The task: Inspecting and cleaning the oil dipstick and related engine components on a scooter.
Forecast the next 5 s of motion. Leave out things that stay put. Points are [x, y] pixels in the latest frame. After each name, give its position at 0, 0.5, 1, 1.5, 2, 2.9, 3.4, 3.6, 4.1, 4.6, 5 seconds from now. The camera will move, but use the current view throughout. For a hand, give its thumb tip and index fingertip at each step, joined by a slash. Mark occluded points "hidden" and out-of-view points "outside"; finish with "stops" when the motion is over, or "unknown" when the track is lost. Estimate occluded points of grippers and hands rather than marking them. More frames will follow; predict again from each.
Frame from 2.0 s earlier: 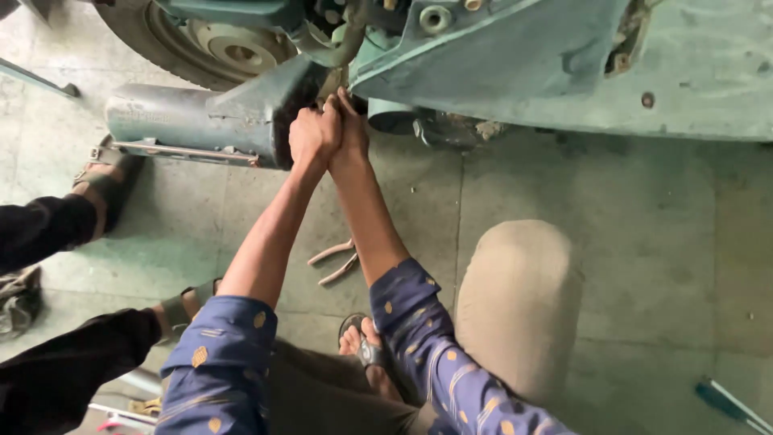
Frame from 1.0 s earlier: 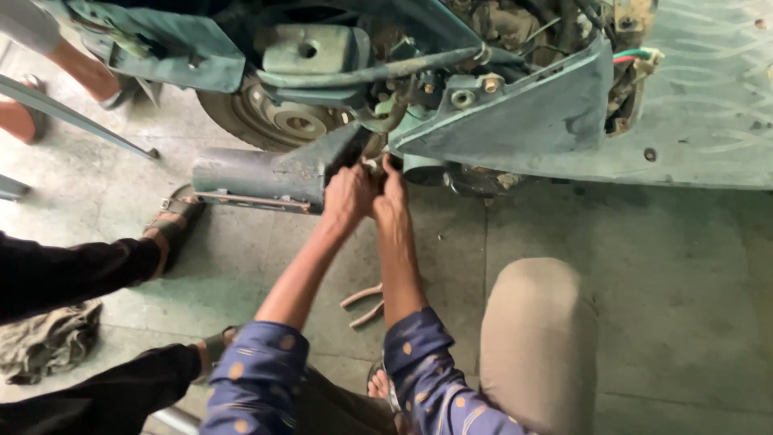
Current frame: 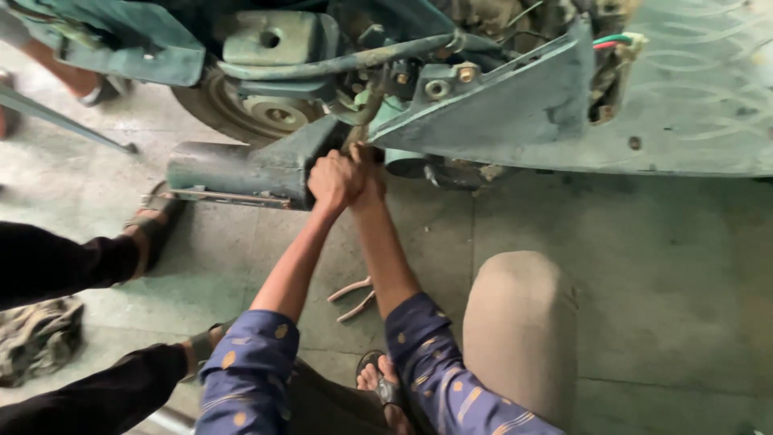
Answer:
left hand: [358, 147]/[345, 167] [362, 155]/[350, 149] [357, 146]/[349, 157] [369, 162]/[353, 153] [366, 147]/[356, 165] [367, 143]/[357, 156] [361, 163]/[354, 155] [371, 167]/[367, 146] [372, 157]/[367, 147] [362, 159]/[352, 149] [344, 144]/[347, 160]
right hand: [368, 148]/[359, 149] [374, 157]/[360, 143] [373, 142]/[355, 139] [381, 153]/[366, 150] [379, 143]/[366, 147] [381, 147]/[367, 152] [375, 156]/[383, 142] [375, 153]/[381, 138] [360, 158]/[364, 140] [373, 155]/[356, 145] [358, 139]/[353, 158]

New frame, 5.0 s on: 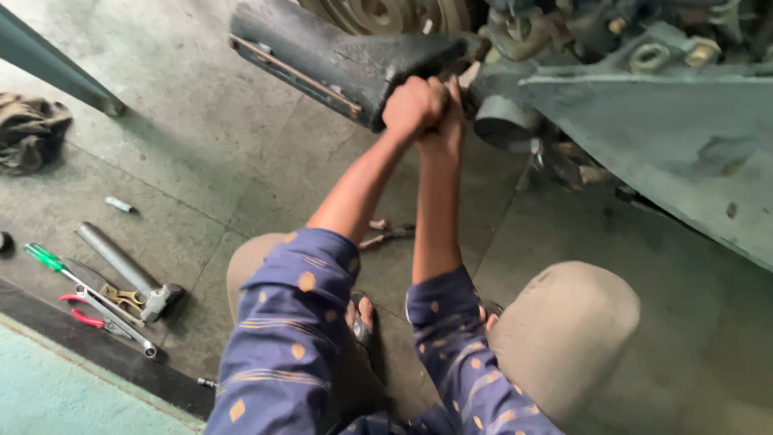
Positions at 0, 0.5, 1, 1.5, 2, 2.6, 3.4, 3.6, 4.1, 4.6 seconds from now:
oil dipstick with orange stem and pale cap: hidden [455, 97] [453, 99] [450, 98] [460, 99] [453, 97] [451, 96] [454, 96] [454, 99] [475, 133]
left hand: [435, 82]/[425, 100] [448, 89]/[433, 96] [452, 100]/[440, 97] [457, 97]/[452, 89] [462, 103]/[460, 90] [461, 106]/[460, 86] [453, 101]/[457, 86] stops
right hand: [457, 83]/[444, 102] [462, 111]/[455, 101] [440, 103]/[459, 89] [447, 109]/[450, 85] [467, 115]/[463, 87] [457, 116]/[459, 86] [457, 114]/[457, 88] [454, 117]/[462, 85] [458, 115]/[461, 92] [472, 140]/[476, 126]

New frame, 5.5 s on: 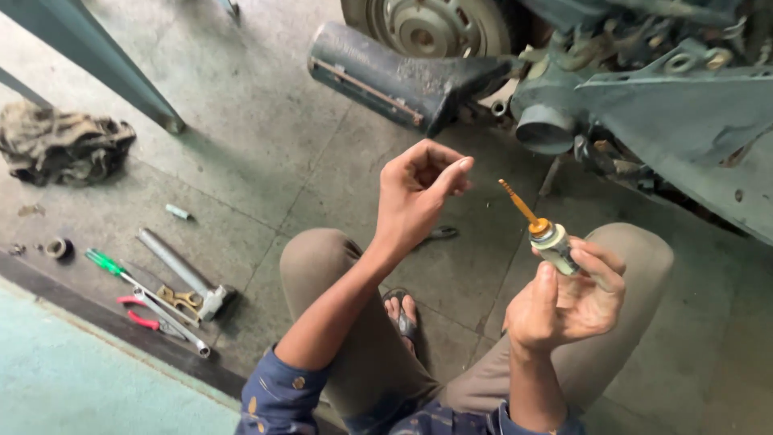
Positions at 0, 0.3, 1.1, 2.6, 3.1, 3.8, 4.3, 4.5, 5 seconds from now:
oil dipstick with orange stem and pale cap: [543, 232] [533, 233] [548, 238] [595, 313] [597, 323] [588, 253] [581, 257] [570, 251] [548, 162]
left hand: [466, 158]/[461, 163] [482, 175]/[479, 176] [497, 186]/[493, 187] [519, 225]/[514, 225] [527, 235]/[523, 237] [495, 201]/[484, 193] [507, 201]/[501, 198] [509, 203]/[504, 197] [479, 165]/[469, 166]
right hand: [549, 263]/[579, 250] [542, 266]/[567, 249] [551, 264]/[574, 256] [592, 328]/[611, 341] [592, 340]/[603, 350] [638, 274]/[622, 255] [644, 281]/[613, 267] [630, 273]/[610, 258] [568, 182]/[582, 184]

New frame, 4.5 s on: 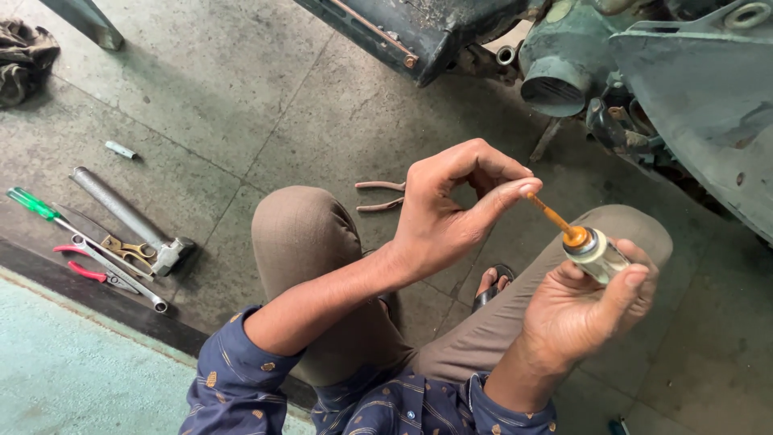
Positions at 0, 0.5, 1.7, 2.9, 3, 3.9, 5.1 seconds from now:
oil dipstick with orange stem and pale cap: [580, 242] [568, 133] [546, 74] [556, 191] [569, 189] [577, 172] [582, 211]
left hand: [529, 188]/[522, 179] [499, 137]/[486, 136] [462, 94]/[455, 104] [497, 143]/[491, 144] [498, 143]/[492, 145] [507, 153]/[511, 106] [533, 163]/[530, 153]
right hand: [647, 274]/[623, 253] [588, 160]/[605, 164] [551, 83]/[568, 83] [602, 219]/[649, 203] [607, 218]/[656, 204] [618, 195]/[640, 179] [631, 227]/[640, 218]

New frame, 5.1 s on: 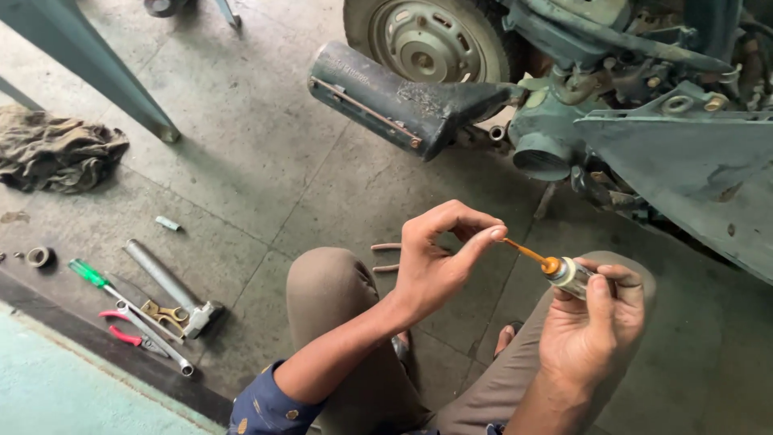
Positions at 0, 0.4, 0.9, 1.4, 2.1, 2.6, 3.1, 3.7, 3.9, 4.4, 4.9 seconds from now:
oil dipstick with orange stem and pale cap: [556, 268] [561, 269] [564, 266] [560, 259] [464, 235] [508, 240] [550, 253] [378, 199] [397, 204] [408, 210] [393, 204]
dirty grey-brown rag: [58, 151] [58, 151] [58, 151] [58, 151] [85, 160] [92, 163] [77, 174] [256, 186] [277, 197] [286, 204] [271, 221]
left hand: [499, 232]/[496, 224] [500, 231]/[497, 224] [511, 248]/[514, 224] [494, 228]/[493, 227] [220, 220]/[209, 211] [146, 166]/[126, 160] [54, 178]/[51, 169] [346, 209]/[348, 191] [355, 217]/[360, 199] [357, 231]/[366, 211] [340, 212]/[345, 194]
right hand: [599, 282]/[604, 273] [602, 283]/[611, 277] [608, 284]/[614, 282] [601, 276]/[604, 272] [489, 238]/[492, 236] [520, 223]/[516, 224] [559, 234]/[552, 229] [378, 203]/[372, 196] [406, 200]/[399, 192] [414, 204]/[409, 197] [407, 213]/[406, 208]

